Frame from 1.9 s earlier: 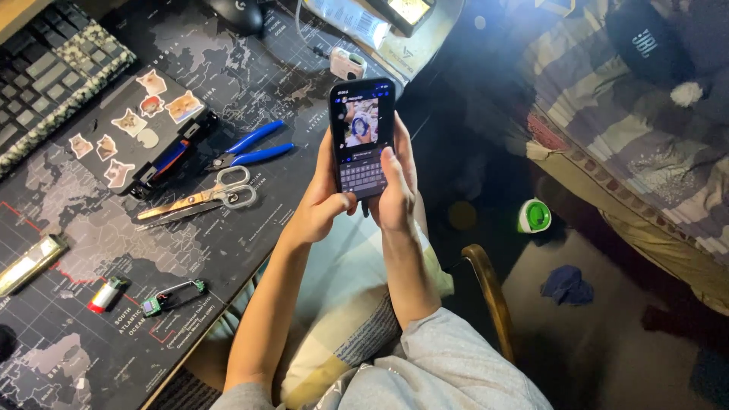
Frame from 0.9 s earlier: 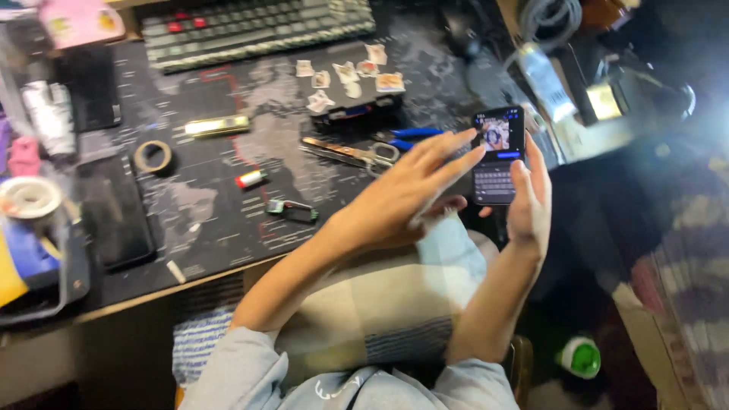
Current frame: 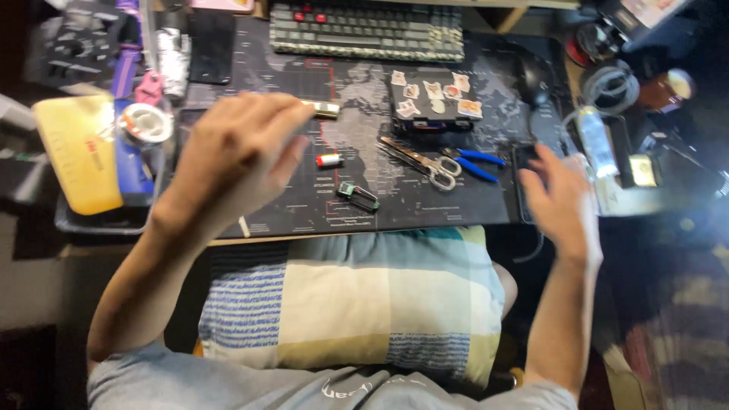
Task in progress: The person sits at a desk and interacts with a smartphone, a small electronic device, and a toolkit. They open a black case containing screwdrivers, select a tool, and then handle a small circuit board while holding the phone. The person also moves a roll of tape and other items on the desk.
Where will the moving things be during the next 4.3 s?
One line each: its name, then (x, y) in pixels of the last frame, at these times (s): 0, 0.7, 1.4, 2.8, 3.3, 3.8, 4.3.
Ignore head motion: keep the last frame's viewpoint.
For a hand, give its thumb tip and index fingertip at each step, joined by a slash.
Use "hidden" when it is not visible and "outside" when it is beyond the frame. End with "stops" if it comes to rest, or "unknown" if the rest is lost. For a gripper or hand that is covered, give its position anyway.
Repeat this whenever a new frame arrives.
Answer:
black tool case with cat stickers: (435, 98) (434, 105) (438, 104) (415, 92) (426, 92) stops
silver precision screwdriver: hidden hidden (433, 94) (418, 89) (428, 89) (433, 95) (422, 99)
left hand: (302, 138)/(309, 112) (402, 130)/(415, 114) (412, 65)/(423, 60) (405, 81)/(396, 78) (403, 88)/(393, 87) (396, 93)/(389, 93) (395, 90)/(393, 86)
right hand: (526, 174)/(538, 147) (471, 134)/(468, 124) (493, 110)/(502, 84) (422, 104)/(437, 105) (451, 95)/(447, 85) (433, 117)/(442, 108) (426, 108)/(444, 94)

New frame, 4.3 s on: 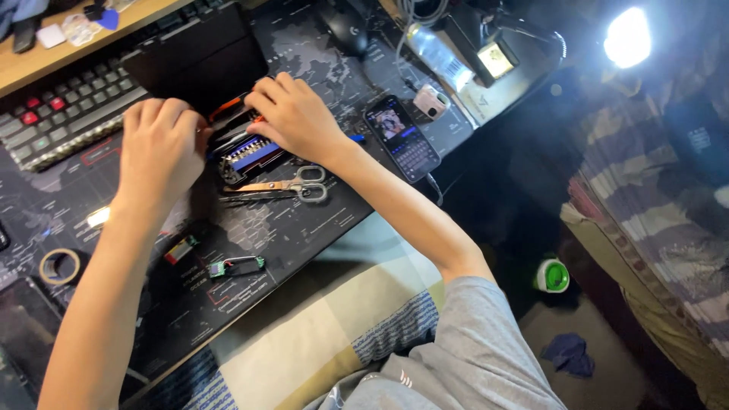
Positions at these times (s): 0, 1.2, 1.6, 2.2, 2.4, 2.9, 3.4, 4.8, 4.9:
left hand: (201, 129)/(194, 127) (217, 146)/(212, 127) (224, 152)/(213, 131) (217, 141)/(207, 132) (219, 142)/(207, 134) (219, 143)/(204, 131) (220, 145)/(204, 131) (223, 143)/(205, 126) (211, 125)/(196, 123)
right hand: (247, 128)/(252, 104) (258, 113)/(252, 105) (262, 107)/(250, 101) (263, 104)/(257, 108) (267, 95)/(260, 102) (261, 100)/(251, 112) (259, 101)/(252, 105) (261, 105)/(264, 97) (267, 95)/(273, 87)

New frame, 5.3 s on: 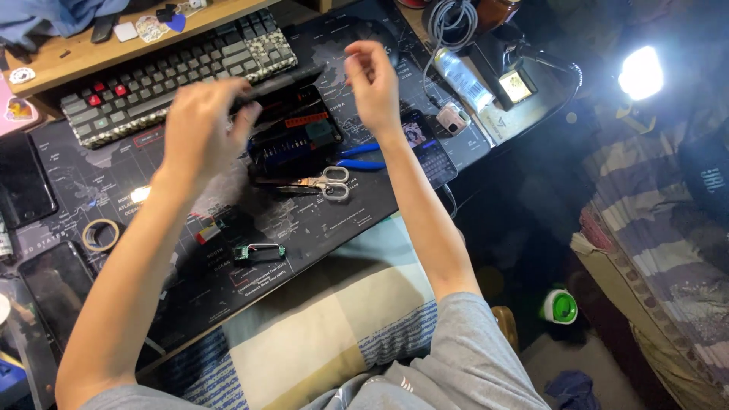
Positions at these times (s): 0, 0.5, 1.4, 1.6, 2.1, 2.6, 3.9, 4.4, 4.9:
black tool case with cat stickers: (289, 120) (291, 124) (293, 121) (290, 112) (291, 111) (291, 111) (268, 119) (363, 31) (386, 7)
left hand: (255, 105)/(250, 88) (273, 166)/(276, 142) (273, 156)/(281, 134) (275, 140)/(280, 121) (276, 139)/(283, 121) (273, 142)/(278, 129) (261, 171)/(238, 96) (282, 108)/(274, 16) (184, 235)/(188, 167)
right hand: (349, 60)/(345, 53) (320, 120)/(317, 115) (324, 148)/(323, 135) (325, 137)/(322, 122) (327, 136)/(323, 118) (334, 142)/(327, 126) (343, 84)/(349, 47) (385, 50)/(384, 56) (399, 20)/(403, 16)

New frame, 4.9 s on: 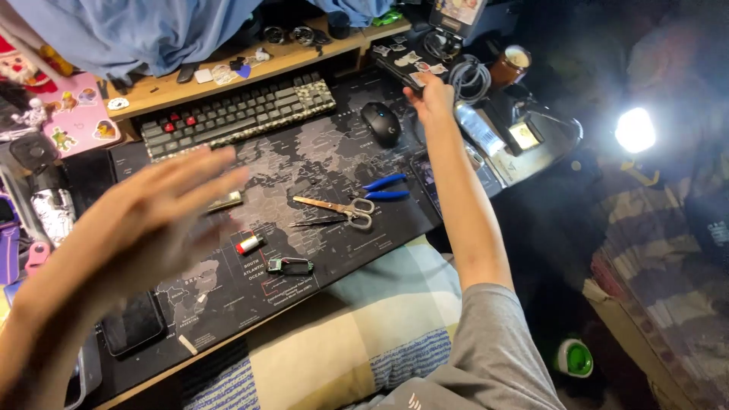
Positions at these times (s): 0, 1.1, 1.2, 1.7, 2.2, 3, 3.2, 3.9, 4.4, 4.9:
small battery with red end: (249, 244) (249, 244) (249, 244) (243, 250) (274, 283) (305, 308) (344, 276) (485, 149) (485, 144) hidden
left hand: (239, 230)/(249, 176) (222, 327)/(211, 303) (235, 295)/(227, 277) (247, 254)/(241, 247) (273, 292)/(271, 277) (288, 345)/(276, 319) (290, 339)/(285, 316) (319, 358)/(327, 350) (414, 196)/(420, 171) (454, 167)/(471, 139)
right hand: (418, 75)/(422, 72) (395, 50)/(398, 65) (395, 46)/(402, 67) (395, 68)/(399, 82) (297, 293)/(285, 264) (304, 315)/(306, 297) (346, 284)/(347, 264) (462, 161)/(472, 144) (467, 152)/(476, 140) (465, 152)/(473, 142)

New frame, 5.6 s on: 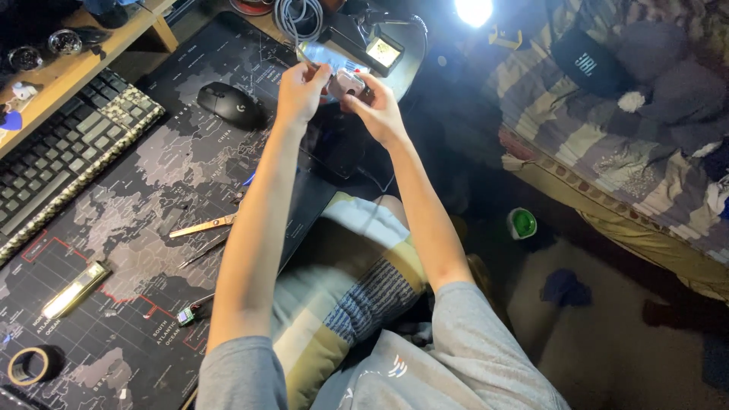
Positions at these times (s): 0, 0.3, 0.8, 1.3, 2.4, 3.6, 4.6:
small pinkish-white electronic device: (349, 83) (353, 82) (358, 80) (355, 83) (352, 88) (335, 97) (335, 97)
left hand: (327, 65)/(329, 73) (330, 60)/(331, 76) (319, 53)/(323, 66) (333, 67)/(330, 67) (336, 72)/(331, 71) (306, 123)/(297, 121) (305, 104)/(294, 122)
right hand: (342, 96)/(347, 74) (346, 90)/(347, 73) (352, 90)/(353, 73) (347, 93)/(348, 74) (346, 97)/(347, 80) (334, 105)/(336, 84) (339, 108)/(347, 78)

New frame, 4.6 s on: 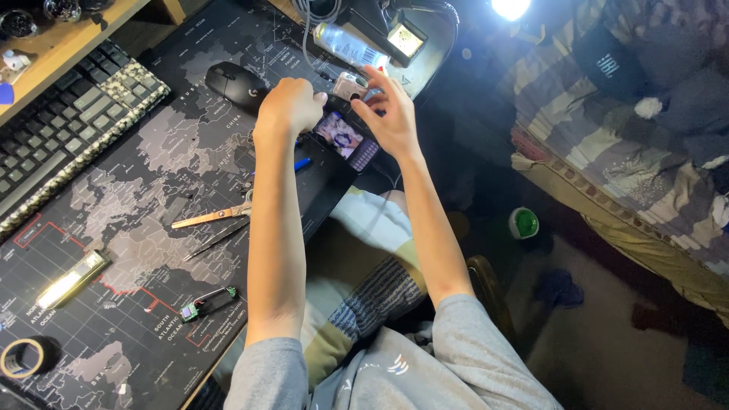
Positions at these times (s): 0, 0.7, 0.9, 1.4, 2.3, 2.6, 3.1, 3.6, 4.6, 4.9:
small battery with red end: (379, 69) (397, 129) (400, 131) (397, 130) (398, 126) (399, 128) (395, 132) stops
left hand: (319, 93)/(306, 111) (357, 84)/(354, 102) (364, 87)/(351, 108) (367, 89)/(353, 108) (364, 89)/(355, 109) stops
right hand: (354, 100)/(365, 67) (344, 158)/(388, 121) (345, 163)/(392, 123) (356, 155)/(385, 123) (355, 149)/(383, 120) (369, 153)/(386, 124) (365, 156)/(384, 128) (359, 157)/(385, 127) (381, 165)/(383, 128) (373, 165)/(379, 128)

